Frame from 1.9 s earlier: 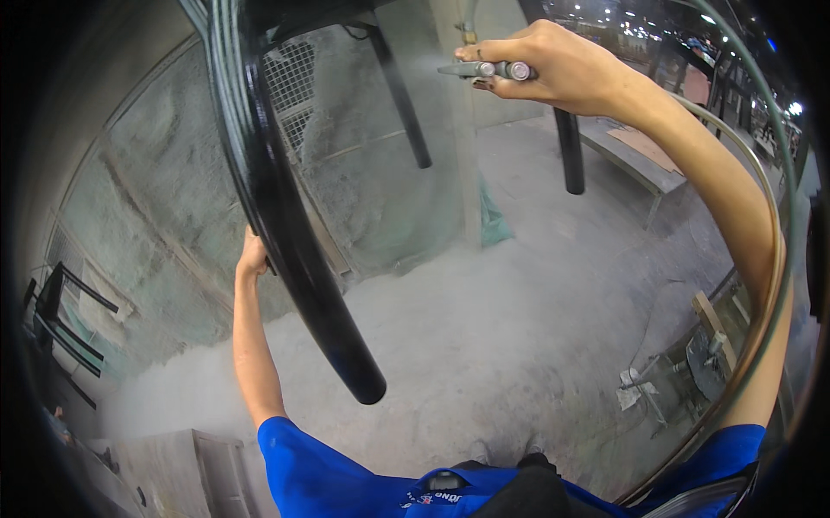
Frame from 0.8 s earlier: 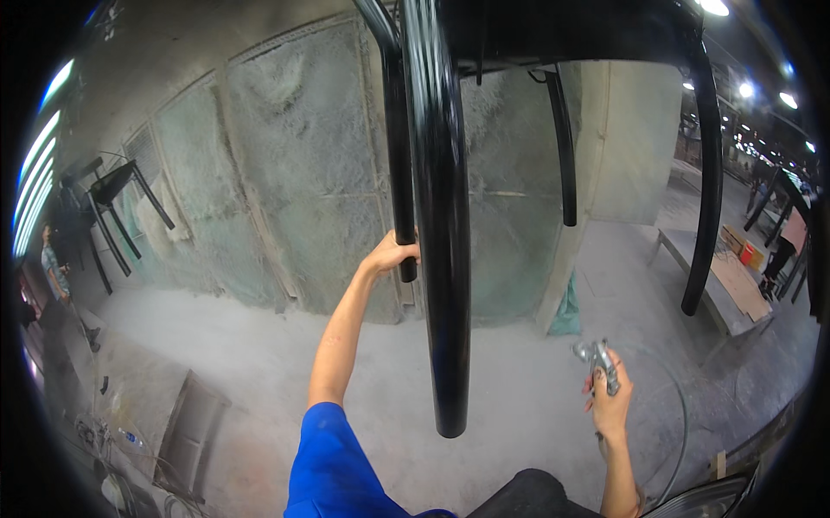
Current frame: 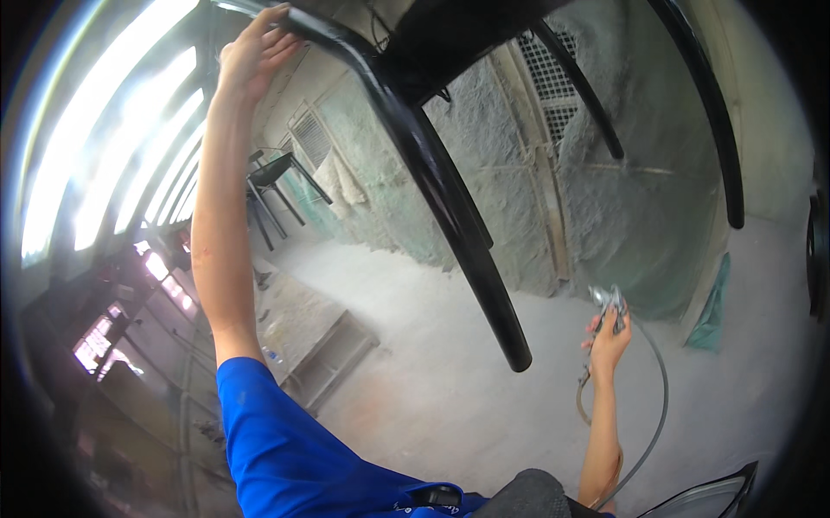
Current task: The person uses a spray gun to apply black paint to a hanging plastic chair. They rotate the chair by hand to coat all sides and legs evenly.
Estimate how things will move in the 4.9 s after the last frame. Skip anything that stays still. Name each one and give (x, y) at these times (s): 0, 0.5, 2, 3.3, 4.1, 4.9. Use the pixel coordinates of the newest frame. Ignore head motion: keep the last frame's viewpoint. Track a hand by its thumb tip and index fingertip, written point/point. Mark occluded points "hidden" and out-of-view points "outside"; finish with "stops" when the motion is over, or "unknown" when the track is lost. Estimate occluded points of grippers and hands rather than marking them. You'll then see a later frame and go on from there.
black chair: (454, 45) (345, 90) (477, 67) (375, 117) (396, 138) (436, 64)
metal spray gun with hoses: (611, 307) (508, 224) outside (446, 381) (379, 378) (220, 239)
left hand: (271, 14)/(281, 14) (227, 50)/(229, 35) outside (158, 75)/(170, 54) (291, 46)/(308, 35) (396, 211)/(423, 216)
right hand: (612, 307)/(614, 297) (516, 213)/(503, 224) outside (456, 421)/(447, 381) (373, 388)/(384, 369) (236, 237)/(233, 202)

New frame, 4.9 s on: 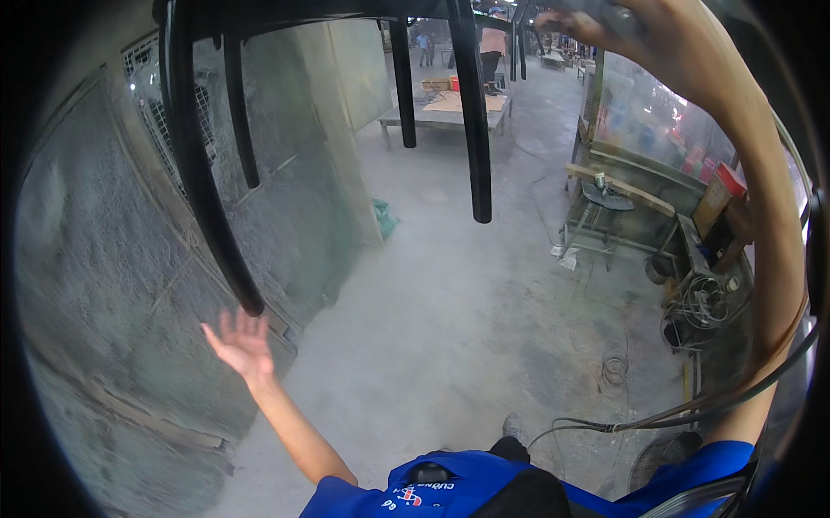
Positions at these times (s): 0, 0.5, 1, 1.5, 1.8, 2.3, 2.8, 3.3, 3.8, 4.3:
black chair: (318, 13) (167, 93) (103, 230) hidden hidden (143, 12) hidden hidden hidden (193, 2)
metal spray gun with hoses: (603, 16) (511, 169) (453, 257) (359, 101) (461, 82) outside outside hidden hidden hidden
left hand: (196, 326)/(219, 310) (164, 376)/(192, 328) (204, 385)/(231, 343) (220, 394)/(241, 346) (238, 413)/(251, 362) (219, 408)/(228, 364) (225, 428)/(235, 375) (235, 453)/(261, 406) (282, 440)/(316, 377) (305, 339)/(332, 302)
right hand: (562, 27)/outside outside (461, 271)/(447, 247) (402, 113)/(377, 99) (469, 74)/(451, 80) outside unknown

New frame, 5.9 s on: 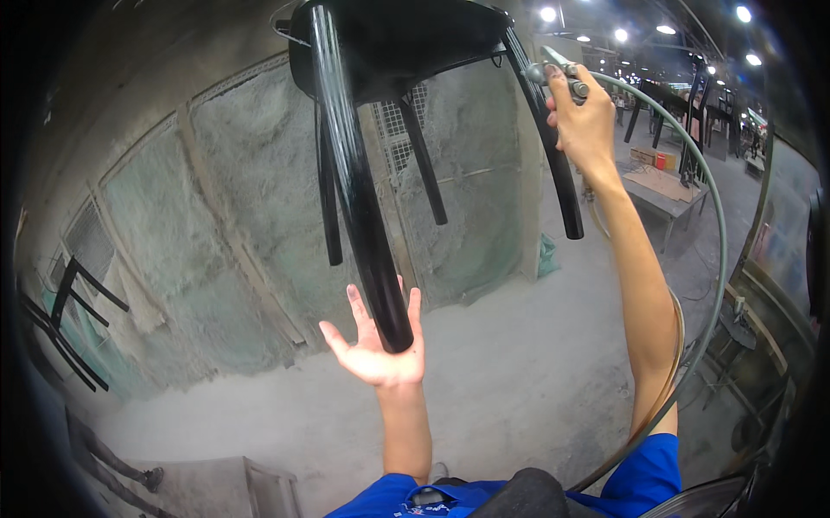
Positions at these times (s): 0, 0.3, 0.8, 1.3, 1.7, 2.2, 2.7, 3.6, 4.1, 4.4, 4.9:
black chair: (396, 65) (413, 42) (385, 46) (289, 111) (289, 111) (265, 253) (291, 283) (331, 231) (318, 268) (383, 223) (353, 259)
metal spray gun with hoses: (558, 78) (534, 17) outside (373, 94) (349, 147) (307, 217) (334, 217) (426, 219) (422, 370) (480, 429) (698, 377)
left hand: (319, 327)/(353, 283) (321, 317)/(350, 283) (322, 323)/(348, 289) (294, 374)/(306, 349) (270, 420)/(275, 388) (241, 402)/(256, 354) (245, 403)/(254, 358) (236, 383)/(247, 353) (222, 443)/(220, 422) (291, 402)/(330, 380) (375, 401)/(424, 388)
right hand: (545, 66)/(547, 72) (556, 9)/(536, 16) outside (378, 96)/(365, 97) (362, 165)/(362, 158) (307, 219)/(308, 215) (409, 202)/(413, 193) (399, 211)/(392, 191) (434, 380)/(407, 365) (502, 459)/(474, 423) (628, 464)/(669, 374)

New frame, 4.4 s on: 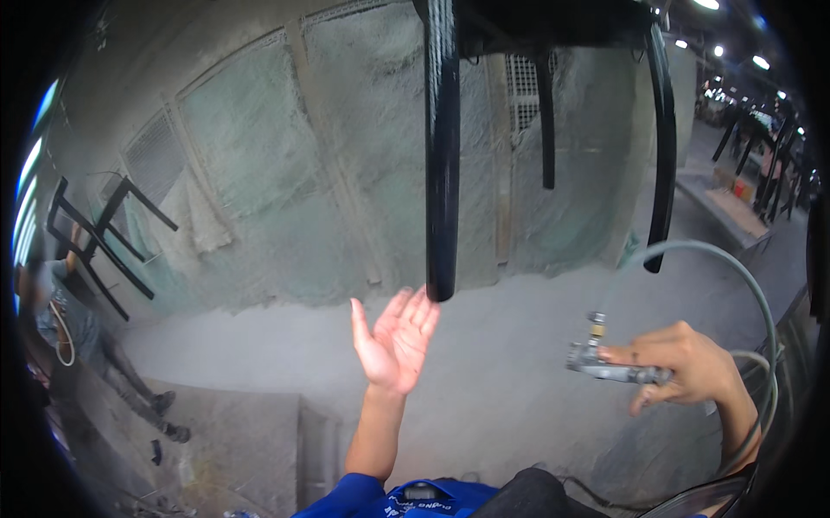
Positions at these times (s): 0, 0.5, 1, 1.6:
black chair: (532, 32) (511, 16) (502, 19) (441, 34)
left hand: (347, 302)/(406, 287) (465, 313)/(532, 309) (596, 304)/(637, 313) (495, 415)/(492, 418)

